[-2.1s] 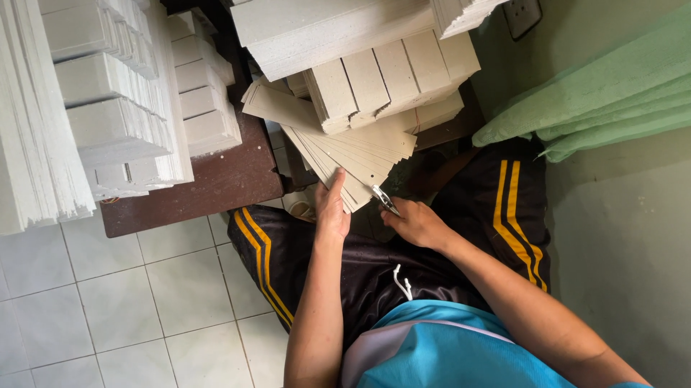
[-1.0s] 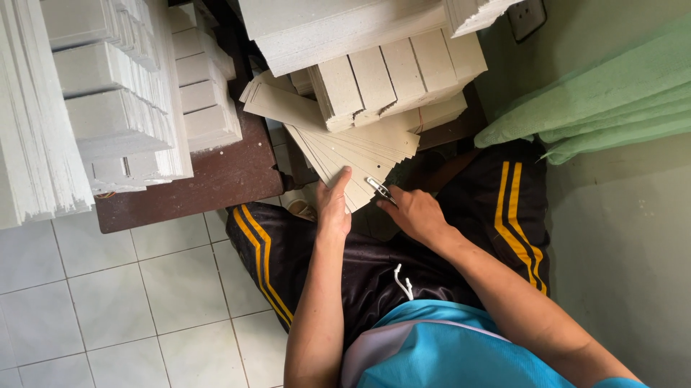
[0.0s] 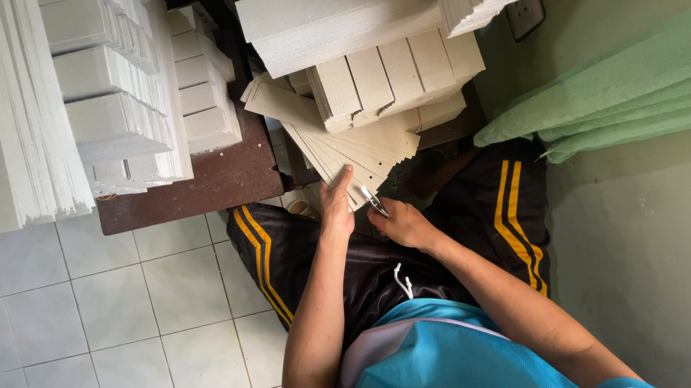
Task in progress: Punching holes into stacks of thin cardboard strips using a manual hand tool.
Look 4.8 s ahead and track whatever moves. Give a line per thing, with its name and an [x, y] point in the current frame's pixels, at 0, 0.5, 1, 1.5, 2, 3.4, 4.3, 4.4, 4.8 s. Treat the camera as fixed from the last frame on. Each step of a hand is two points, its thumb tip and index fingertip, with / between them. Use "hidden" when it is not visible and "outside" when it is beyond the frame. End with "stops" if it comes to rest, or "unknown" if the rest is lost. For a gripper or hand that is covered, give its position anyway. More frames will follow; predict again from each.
metal hand hole punch: [375, 202] [378, 198] [382, 193] [391, 198] [383, 203] [383, 196] [374, 201] [375, 200] [380, 190]
left hand: [353, 168]/[340, 167] [351, 167]/[344, 165] [353, 165]/[341, 164] [339, 166]/[339, 161] [344, 167]/[338, 165] [349, 166]/[339, 165] [343, 165]/[335, 161] [343, 166]/[336, 162] [349, 165]/[337, 166]
right hand: [369, 218]/[375, 224] [373, 215]/[373, 212] [383, 207]/[387, 206] [391, 211]/[398, 210] [376, 215]/[386, 218] [383, 207]/[394, 211] [367, 221]/[369, 217] [371, 218]/[371, 214] [383, 207]/[391, 202]

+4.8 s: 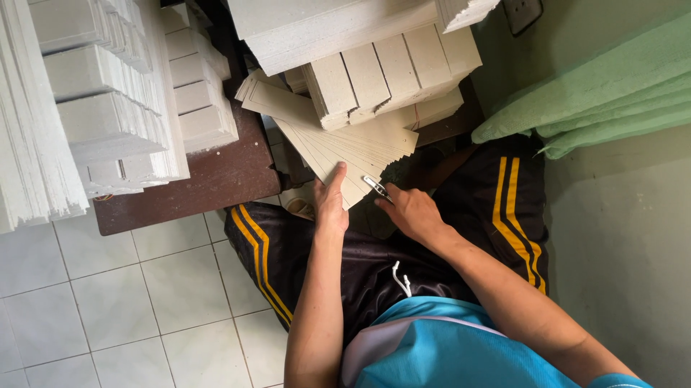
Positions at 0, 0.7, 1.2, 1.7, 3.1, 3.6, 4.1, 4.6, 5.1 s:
metal hand hole punch: [378, 189] [371, 201] [370, 197] [379, 189] [392, 200] [377, 200] [369, 197] [375, 187] [376, 202]
right hand: [381, 205]/[389, 200] [363, 215]/[374, 221] [365, 216]/[366, 211] [383, 205]/[386, 205] [389, 213]/[396, 215] [375, 212]/[386, 218] [367, 215]/[370, 212] [378, 205]/[386, 202] [376, 215]/[387, 217]

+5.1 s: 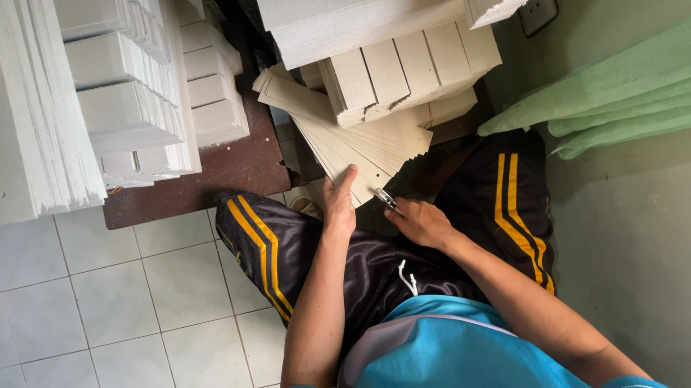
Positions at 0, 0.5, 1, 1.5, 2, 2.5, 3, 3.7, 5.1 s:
left hand: [358, 168]/[346, 167] [357, 168]/[346, 167] [351, 169]/[344, 168] [341, 161]/[343, 156] [343, 165]/[341, 160] [342, 171]/[339, 168] [351, 165]/[348, 164] [354, 166]/[345, 165] [337, 156]/[343, 156]
right hand: [388, 213]/[398, 215] [377, 213]/[384, 218] [383, 207]/[386, 201] [391, 208]/[395, 209] [394, 208]/[402, 212] [377, 210]/[385, 218] [381, 208]/[384, 202] [382, 211]/[393, 214] [392, 207]/[396, 211]

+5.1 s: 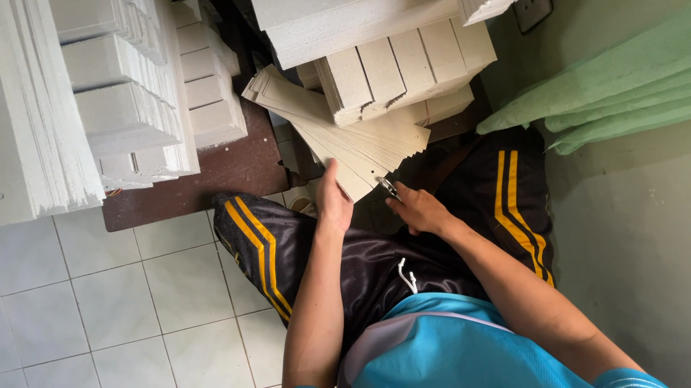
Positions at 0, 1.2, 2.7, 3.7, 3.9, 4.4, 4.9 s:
left hand: [335, 155]/[341, 154] [340, 164]/[339, 166] [347, 163]/[341, 161] [349, 162]/[343, 160] [351, 162]/[343, 160] [338, 160]/[341, 153] [337, 164]/[335, 159]
right hand: [390, 204]/[395, 209] [387, 209]/[396, 216] [384, 205]/[388, 202] [373, 208]/[379, 202] [383, 201]/[392, 195] [386, 203]/[397, 208] [385, 207]/[394, 212]

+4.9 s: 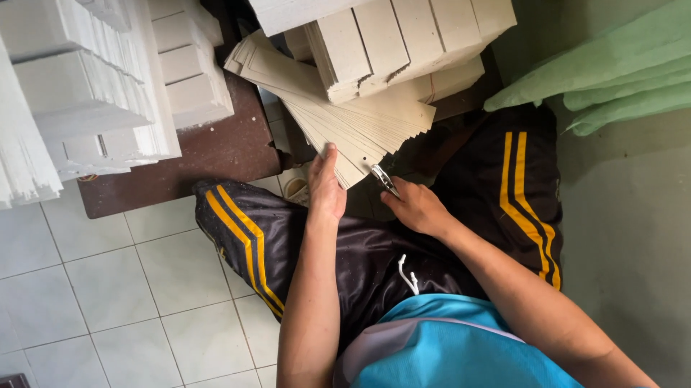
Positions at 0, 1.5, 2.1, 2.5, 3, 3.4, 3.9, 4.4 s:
metal hand hole punch: [384, 180] [376, 173] [381, 181] [372, 183] [374, 177] [378, 171] [370, 186] [370, 181]
left hand: [332, 147]/[331, 142] [345, 146]/[338, 148] [346, 146]/[340, 148] [349, 145]/[342, 148] [342, 142]/[343, 142] [346, 143]/[339, 144] [346, 146]/[341, 150] [339, 145]/[339, 142]
right hand: [384, 194]/[394, 199] [378, 192]/[390, 175] [378, 194]/[390, 195] [369, 198]/[377, 202] [368, 195]/[376, 190] [378, 188]/[387, 187] [365, 200]/[373, 207] [366, 200]/[367, 196]

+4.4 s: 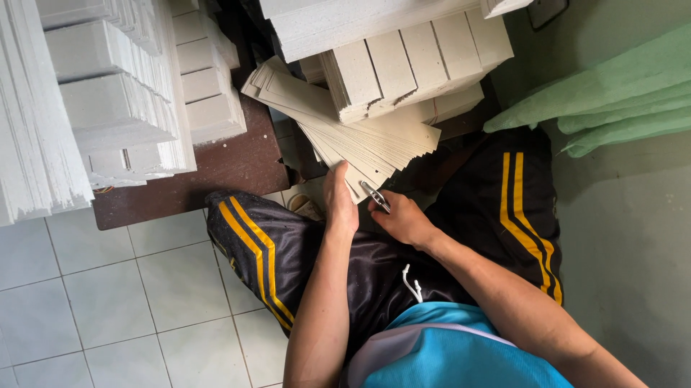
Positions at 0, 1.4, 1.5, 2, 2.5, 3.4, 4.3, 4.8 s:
metal hand hole punch: [376, 196] [384, 202] [381, 201] [375, 198] [379, 187] [372, 197] [381, 188] [399, 194]
left hand: [346, 161]/[346, 159] [338, 159]/[336, 155] [336, 161]/[335, 157] [339, 160]/[341, 155] [347, 161]/[341, 157] [350, 164]/[346, 164] [346, 158]/[347, 154] [330, 161]/[336, 154]
right hand: [371, 214]/[372, 210] [378, 215]/[387, 220] [374, 214]/[381, 220] [367, 216]/[374, 212] [383, 204]/[388, 191] [372, 215]/[379, 218] [386, 205]/[388, 199] [401, 210]/[412, 208]

